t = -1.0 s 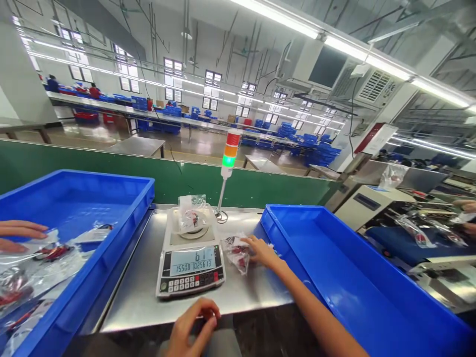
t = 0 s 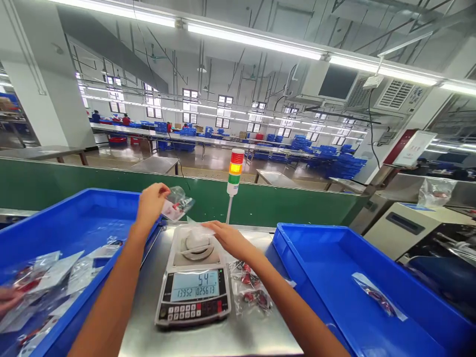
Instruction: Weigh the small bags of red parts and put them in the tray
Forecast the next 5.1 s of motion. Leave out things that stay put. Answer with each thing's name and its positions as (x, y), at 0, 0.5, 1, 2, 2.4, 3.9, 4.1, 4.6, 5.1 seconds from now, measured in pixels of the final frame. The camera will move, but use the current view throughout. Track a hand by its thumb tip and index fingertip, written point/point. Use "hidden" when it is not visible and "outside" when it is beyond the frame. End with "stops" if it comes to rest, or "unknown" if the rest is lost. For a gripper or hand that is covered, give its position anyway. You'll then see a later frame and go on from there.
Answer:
small clear bag of red parts: (199, 237) (197, 242) (202, 241) (87, 233) hidden hidden hidden hidden hidden
small clear bag of red parts: hidden (244, 275) (247, 269) (197, 243) (197, 243) (167, 225) (154, 234) (207, 241) (246, 241)
small clear bag of red parts: hidden hidden hidden (246, 280) (249, 279) (207, 231) (196, 241) (198, 241) (200, 242)
left hand: (166, 193)/(169, 193) (138, 217)/(135, 219) (196, 245)/(197, 243) (76, 221)/(73, 215) (181, 242)/(183, 240) (147, 216)/(149, 215) (135, 220)/(135, 219) (190, 229)/(189, 231) (198, 235)/(198, 238)
right hand: (214, 236)/(198, 226) (240, 255)/(237, 244) (250, 265)/(249, 259) (220, 240)/(220, 228) (251, 282)/(252, 271) (213, 232)/(214, 228) (202, 230)/(202, 225) (229, 247)/(225, 245) (258, 245)/(256, 248)

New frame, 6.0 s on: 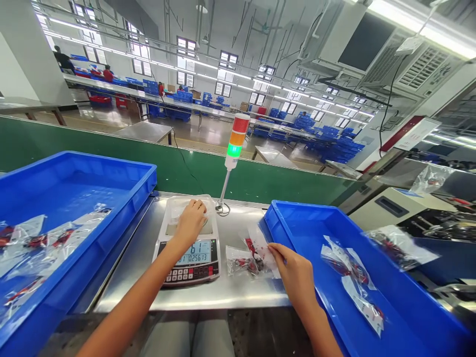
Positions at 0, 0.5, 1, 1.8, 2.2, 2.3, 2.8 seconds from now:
small clear bag of red parts: (259, 248) (191, 211) (190, 214) (189, 213) (129, 177) (89, 182) (68, 233)
small clear bag of red parts: (190, 210) (137, 172) hidden hidden hidden hidden hidden
small clear bag of red parts: (240, 262) (240, 262) (236, 261) (250, 231) (191, 190) (188, 212) (188, 216)
left hand: (204, 216)/(206, 217) (118, 159)/(118, 161) (148, 207)/(148, 204) (195, 216)/(197, 217) (107, 175)/(106, 175) (72, 181)/(70, 179) (157, 214)/(159, 207)
right hand: (274, 246)/(266, 247) (204, 203)/(199, 206) (235, 271)/(231, 257) (264, 224)/(264, 226) (207, 190)/(206, 192) (202, 201)/(200, 200) (257, 262)/(260, 251)

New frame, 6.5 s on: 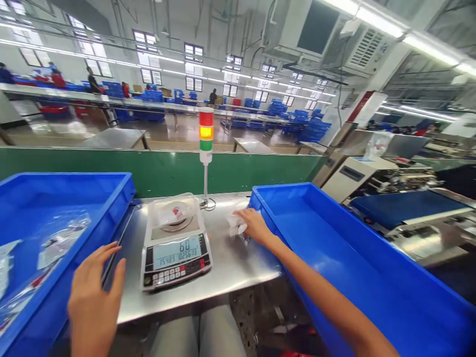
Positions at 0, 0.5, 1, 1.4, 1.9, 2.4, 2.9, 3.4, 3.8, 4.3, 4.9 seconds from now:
small clear bag of red parts: (173, 214) (164, 219) (171, 205) (174, 214) (171, 217) (171, 217) (178, 211) (4, 229) hidden hidden hidden
small clear bag of red parts: (237, 223) (244, 230) (263, 227) (253, 230) (226, 248) (227, 261) (221, 213) (165, 217) stops
small clear bag of red parts: hidden hidden hidden hidden hidden hidden hidden hidden (222, 231) (223, 233) (234, 223)
left hand: (122, 259)/(121, 248) (166, 225)/(170, 217) (164, 191)/(168, 194) (176, 198)/(175, 199) (228, 270)/(227, 247) (222, 274)/(222, 257) (172, 200)/(175, 203) (8, 216)/(3, 229) (120, 215)/(123, 212) (150, 227)/(157, 226) (183, 227)/(186, 216)
right hand: (240, 227)/(233, 216) (243, 226)/(240, 218) (259, 213)/(265, 205) (256, 216)/(260, 211) (236, 253)/(239, 239) (238, 252)/(239, 259) (238, 202)/(235, 208) (183, 207)/(180, 208) (230, 222)/(226, 221) (217, 220)/(223, 224) (236, 208)/(228, 198)

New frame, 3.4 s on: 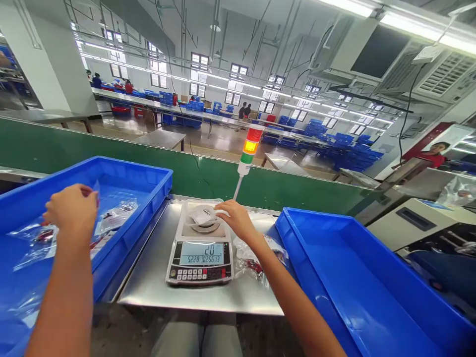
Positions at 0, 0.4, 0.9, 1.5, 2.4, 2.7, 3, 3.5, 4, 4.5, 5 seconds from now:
small clear bag of red parts: hidden (249, 243) (248, 246) (269, 239) (205, 216) (205, 216) (205, 216) (208, 218) (122, 182) hidden hidden
small clear bag of red parts: hidden hidden hidden hidden (264, 241) (275, 243) (279, 228) (252, 217) (203, 214) stops
small clear bag of red parts: hidden hidden hidden hidden hidden hidden (273, 251) (273, 251) (273, 251) (279, 252) (286, 238)
left hand: (97, 186)/(91, 195) (169, 205)/(169, 202) (192, 222)/(194, 222) (214, 229)/(218, 219) (156, 219)/(157, 213) (196, 248)/(199, 242) (188, 244)/(192, 239) (208, 219)/(212, 219) (120, 183)/(118, 187) (193, 232)/(196, 230) (197, 235)/(203, 233)
right hand: (217, 210)/(214, 211) (257, 237)/(251, 235) (242, 231)/(248, 236) (269, 225)/(263, 212) (255, 230)/(251, 223) (260, 238)/(263, 236) (288, 224)/(287, 224) (266, 205)/(264, 206) (218, 211)/(215, 212) (258, 238)/(260, 237) (299, 233)/(296, 235)

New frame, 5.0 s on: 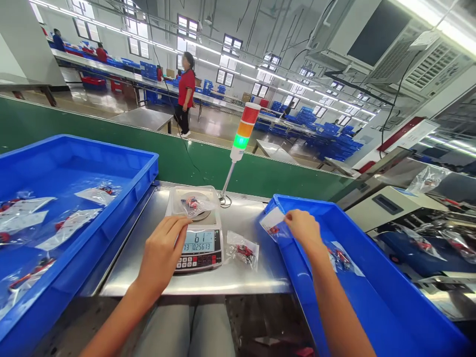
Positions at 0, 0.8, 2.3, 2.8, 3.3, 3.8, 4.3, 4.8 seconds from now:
small clear bag of red parts: (195, 205) (136, 158) hidden hidden hidden hidden hidden hidden
small clear bag of red parts: (275, 224) (208, 183) (192, 202) (91, 164) hidden hidden hidden hidden
small clear bag of red parts: (242, 250) (242, 250) (255, 223) (192, 200) (192, 203) (192, 203) (192, 203) (202, 199)
small clear bag of red parts: (331, 257) (331, 257) (331, 257) (331, 257) (331, 257) (315, 247) (331, 269) (279, 201)
left hand: (185, 226)/(192, 223) (117, 155)/(119, 155) (206, 211)/(211, 208) (89, 161)/(87, 160) unknown
right hand: (288, 219)/(285, 221) (221, 181)/(217, 184) (267, 213)/(263, 213) (209, 196)/(205, 198) (314, 223)/(314, 221) (308, 248)/(314, 246) (314, 254)/(310, 256) (292, 193)/(288, 195)

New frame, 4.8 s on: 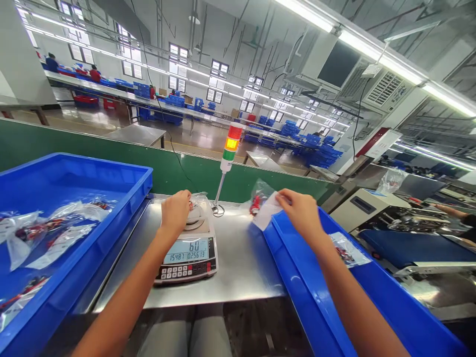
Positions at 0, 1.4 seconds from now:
small clear bag of red parts: (196, 208) (182, 289)
small clear bag of red parts: (263, 204) (188, 216)
left hand: (191, 200)/(194, 204) (164, 258)/(161, 273)
right hand: (276, 197)/(274, 199) (190, 310)/(183, 307)

